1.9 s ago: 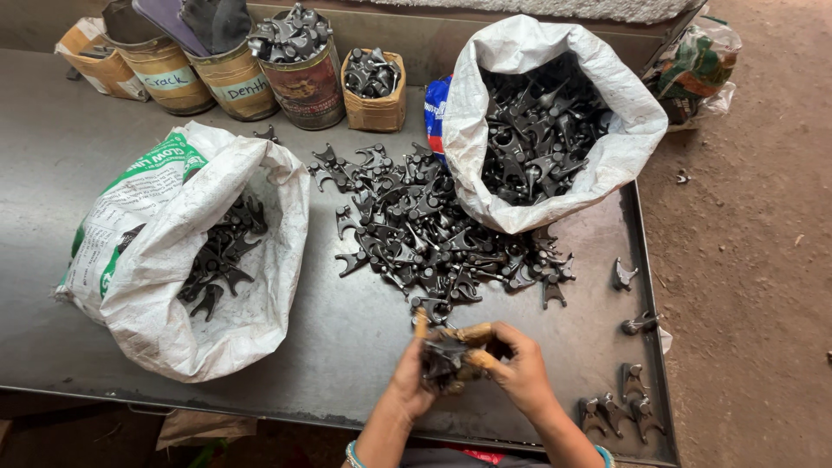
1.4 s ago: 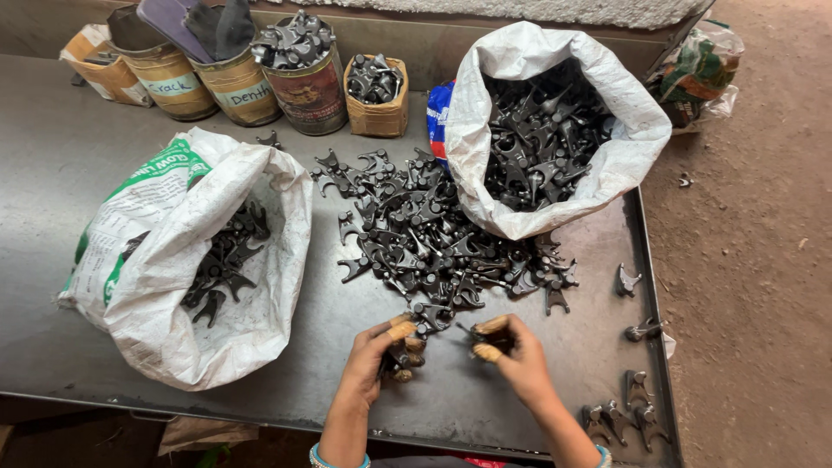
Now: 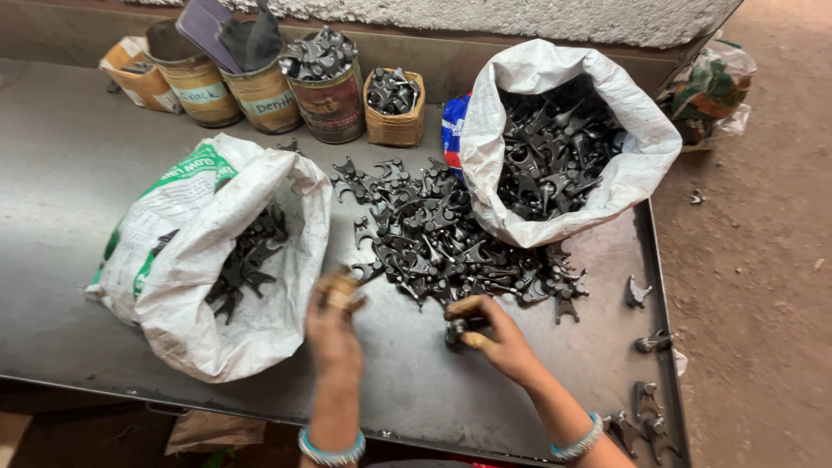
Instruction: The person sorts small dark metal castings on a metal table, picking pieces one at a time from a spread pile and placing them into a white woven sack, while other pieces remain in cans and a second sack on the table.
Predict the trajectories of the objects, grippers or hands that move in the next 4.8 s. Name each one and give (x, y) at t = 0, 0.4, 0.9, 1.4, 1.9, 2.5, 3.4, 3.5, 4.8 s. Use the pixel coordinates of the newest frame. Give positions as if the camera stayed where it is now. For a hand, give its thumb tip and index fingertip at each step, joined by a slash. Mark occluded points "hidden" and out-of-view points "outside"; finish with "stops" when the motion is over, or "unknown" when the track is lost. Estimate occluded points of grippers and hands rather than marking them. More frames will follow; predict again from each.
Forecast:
dark forked metal casting: (456, 333) (500, 358) (630, 374) outside hidden hidden hidden hidden hidden
dark forked metal casting: hidden hidden hidden (469, 310) (443, 341) (452, 350) hidden hidden hidden
handful of dark metal castings: hidden hidden hidden hidden hidden hidden (412, 318) (417, 318) (413, 353)
left hand: (342, 291)/(336, 278) (469, 355)/(464, 346) (461, 340)/(447, 326) (469, 309)/(454, 299) (430, 330)/(423, 321) (447, 342)/(445, 336) (435, 313)/(421, 291) (440, 311)/(424, 286) (398, 323)/(420, 328)
right hand: (463, 339)/(454, 311) (510, 361)/(501, 335) (623, 381)/(626, 355) (667, 462)/(679, 451) (709, 438)/(717, 430) (483, 363)/(476, 342) (440, 358)/(455, 337) (449, 354)/(465, 339) (480, 360)/(485, 342)

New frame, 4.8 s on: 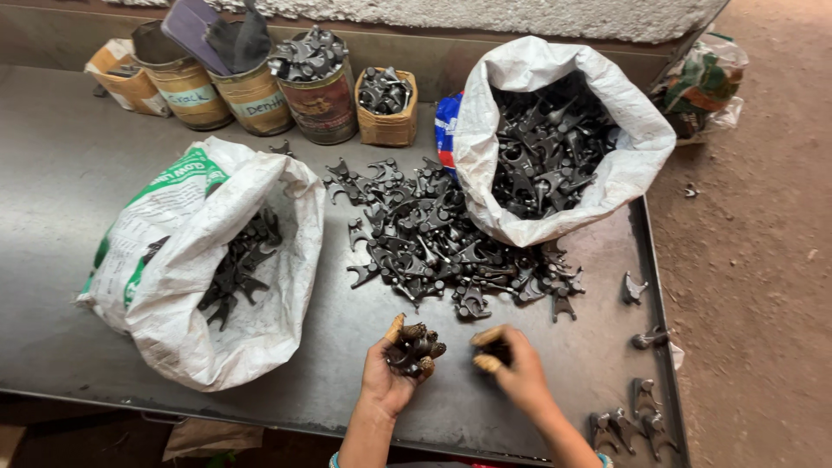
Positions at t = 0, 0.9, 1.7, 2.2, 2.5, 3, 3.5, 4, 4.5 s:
handful of dark metal castings: (410, 352) (311, 288) hidden hidden hidden hidden hidden hidden hidden
dark forked metal casting: hidden hidden (474, 353) (475, 333) hidden hidden hidden hidden hidden
handful of dark metal castings: hidden hidden (411, 330) (441, 358) (370, 282) (396, 308) (443, 364) (430, 366) (476, 369)
dark forked metal casting: hidden hidden hidden hidden (447, 306) (509, 350) (474, 342) hidden hidden
left hand: (395, 323)/(417, 327) (289, 281)/(297, 261) (417, 321)/(418, 310) (420, 327)/(446, 327) (394, 275)/(371, 262) (423, 309)/(394, 295) (419, 331)/(445, 343) (440, 365)/(437, 344) (478, 343)/(486, 344)
right hand: (477, 358)/(482, 340) (463, 348)/(469, 328) (463, 368)/(475, 344) (461, 340)/(466, 313) (443, 319)/(446, 300) (524, 357)/(525, 332) (479, 349)/(481, 323) (523, 353)/(527, 323) (555, 342)/(529, 334)

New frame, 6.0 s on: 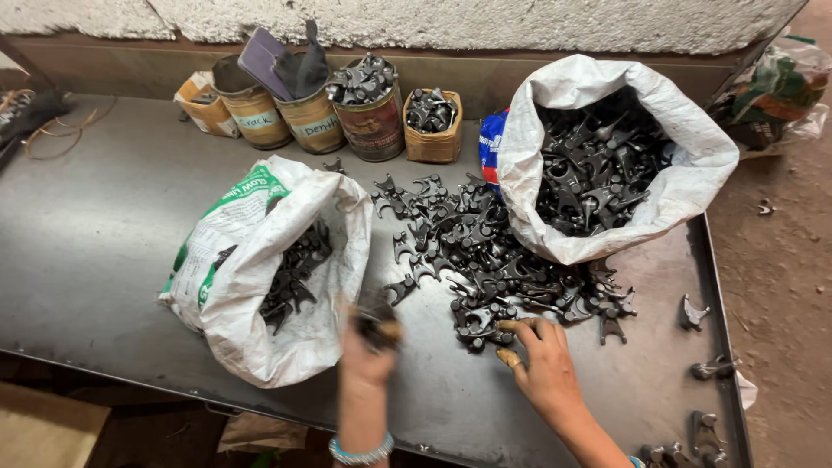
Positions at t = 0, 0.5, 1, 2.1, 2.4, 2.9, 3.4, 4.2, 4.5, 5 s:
dark forked metal casting: (501, 338) (507, 351) (559, 369) hidden hidden hidden hidden hidden hidden hidden
dark forked metal casting: hidden hidden hidden (548, 366) (571, 365) hidden hidden hidden hidden hidden
handful of dark metal castings: hidden hidden hidden (464, 368) (486, 370) (475, 381) (492, 387) hidden hidden hidden
dark forked metal casting: hidden hidden hidden hidden hidden hidden hidden (523, 389) (549, 390) (555, 377)
left hand: (348, 291)/(380, 279) (429, 296)/(412, 248) (477, 358)/(468, 316) (494, 367)/(465, 344) (503, 362)/(496, 347) (457, 345)/(484, 354) (487, 357)/(504, 355) (282, 297)/(301, 270) (466, 347)/(467, 335) (466, 342)/(473, 335)
right hand: (502, 356)/(505, 327) (509, 368)/(516, 352) (580, 369)/(569, 362) (550, 377)/(547, 349) (586, 363)/(580, 353) (524, 356)/(517, 322) (566, 380)/(569, 345) (530, 419)/(528, 399) (538, 400)/(539, 384) (549, 386)/(562, 361)

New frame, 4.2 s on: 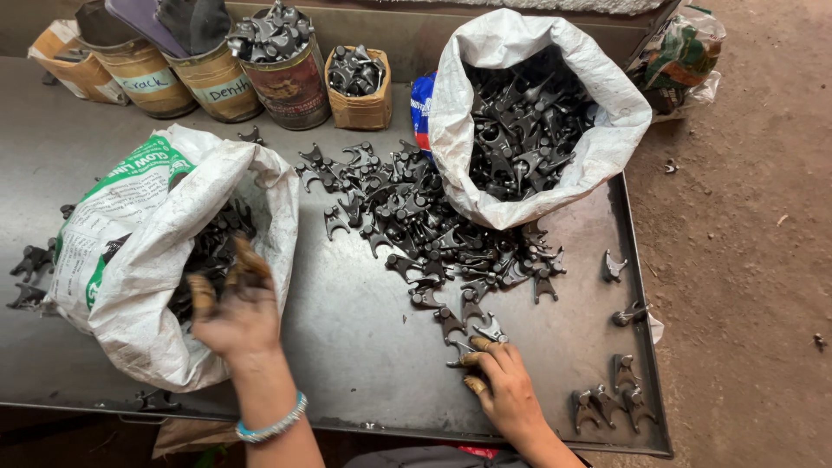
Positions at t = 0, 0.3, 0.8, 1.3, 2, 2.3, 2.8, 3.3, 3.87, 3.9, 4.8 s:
dark forked metal casting: (464, 352) (488, 351) (493, 338) hidden hidden hidden hidden hidden hidden hidden hidden
dark forked metal casting: hidden hidden hidden (498, 334) (489, 361) (576, 332) (637, 316) hidden hidden hidden hidden
handful of dark metal castings: hidden hidden hidden hidden hidden hidden (403, 309) (437, 349) (428, 355) (427, 355) (420, 352)
left hand: (197, 286)/(218, 253) (407, 318)/(408, 306) (408, 313)/(414, 305) (414, 313)/(424, 304) (244, 269)/(252, 254) (420, 295)/(413, 281) (404, 293)/(403, 286) (437, 326)/(440, 327) (407, 324)/(430, 329) (405, 325)/(427, 329) (414, 332)/(424, 324)
right hand: (472, 380)/(469, 362) (479, 361)/(479, 346) (488, 346)/(499, 322) (502, 317)/(494, 313) (498, 379)/(490, 358) (568, 342)/(575, 329) (608, 313)/(630, 295) (469, 344)/(470, 321) (483, 328)/(498, 308) (487, 324)/(504, 303) (462, 308)/(458, 297)

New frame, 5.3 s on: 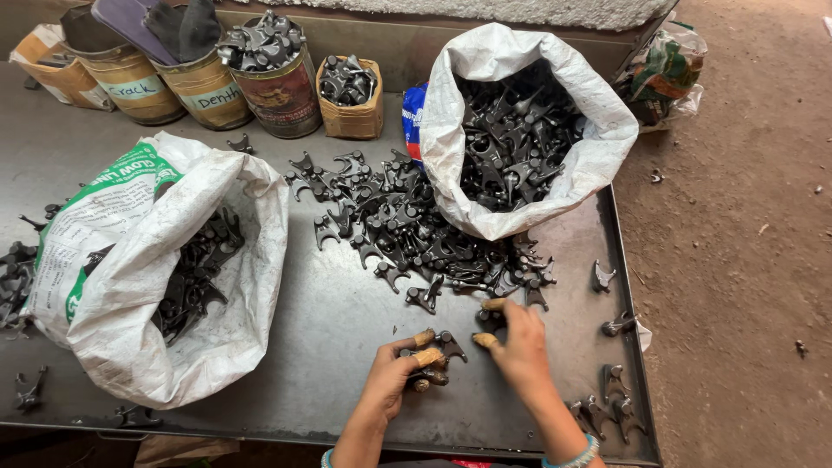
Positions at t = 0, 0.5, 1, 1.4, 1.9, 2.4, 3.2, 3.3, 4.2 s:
handful of dark metal castings: (428, 365) (440, 355) (377, 341) (437, 358) (239, 289) hidden hidden hidden hidden
dark forked metal casting: hidden hidden hidden hidden hidden (441, 330) (493, 332) (498, 335) hidden
handful of dark metal castings: hidden hidden hidden hidden hidden hidden (348, 287) (373, 306) (386, 347)
left hand: (430, 351)/(432, 337) (418, 325)/(443, 334) (369, 322)/(378, 317) (439, 345)/(443, 332) (195, 296)/(228, 266) (349, 159)/(331, 141) (368, 272)/(351, 260) (395, 293)/(377, 274) (412, 336)/(401, 319)
right hand: (484, 335)/(496, 309) (470, 335)/(469, 318) (451, 350)/(456, 325) (473, 355)/(468, 332) (448, 310)/(430, 287) (440, 340)/(438, 313) (484, 342)/(491, 322) (497, 337)/(496, 320) (450, 345)/(456, 322)

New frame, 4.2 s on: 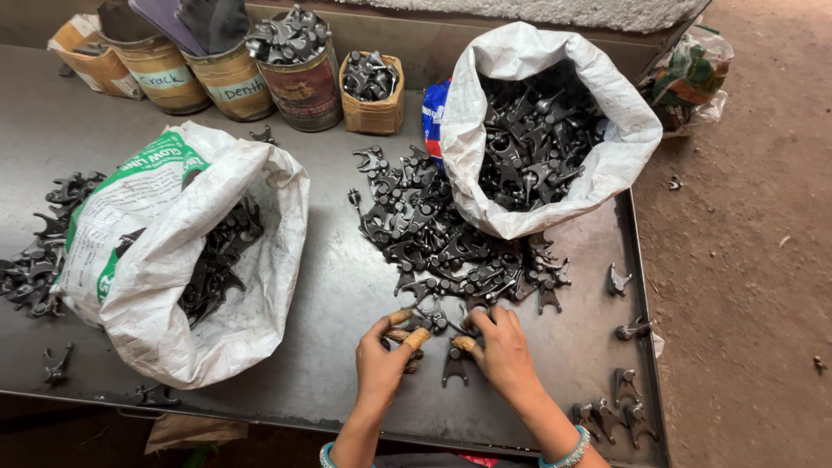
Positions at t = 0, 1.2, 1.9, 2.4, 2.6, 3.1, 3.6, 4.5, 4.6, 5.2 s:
handful of dark metal castings: (397, 342) (409, 344) (434, 355) hidden hidden hidden hidden hidden hidden hidden
dark forked metal casting: hidden hidden (481, 326) (482, 344) (495, 336) (435, 336) hidden hidden hidden hidden
dark forked metal casting: (455, 367) (455, 367) (455, 367) (455, 367) (455, 367) (455, 367) (455, 367) (452, 378) (454, 375) (491, 344)
dark forked metal casting: hidden hidden hidden (440, 327) (440, 327) (409, 357) (404, 342) (388, 293) (394, 292) (423, 337)
left hand: (423, 333)/(413, 315) (395, 315)/(413, 318) (425, 319)/(444, 328) (200, 284)/(247, 250) (317, 282)/(340, 266) (391, 321)/(415, 326) (379, 305)/(412, 313) (411, 296)/(393, 266) (418, 301)/(401, 269) (444, 335)/(442, 327)
right hand: (461, 343)/(468, 321) (491, 377)/(500, 350) (467, 333)/(471, 314) (482, 350)/(488, 334) (509, 338)/(501, 327) (445, 337)/(451, 319) (493, 305)/(480, 308) (471, 394)/(451, 373) (463, 387)/(457, 370) (503, 340)/(494, 332)

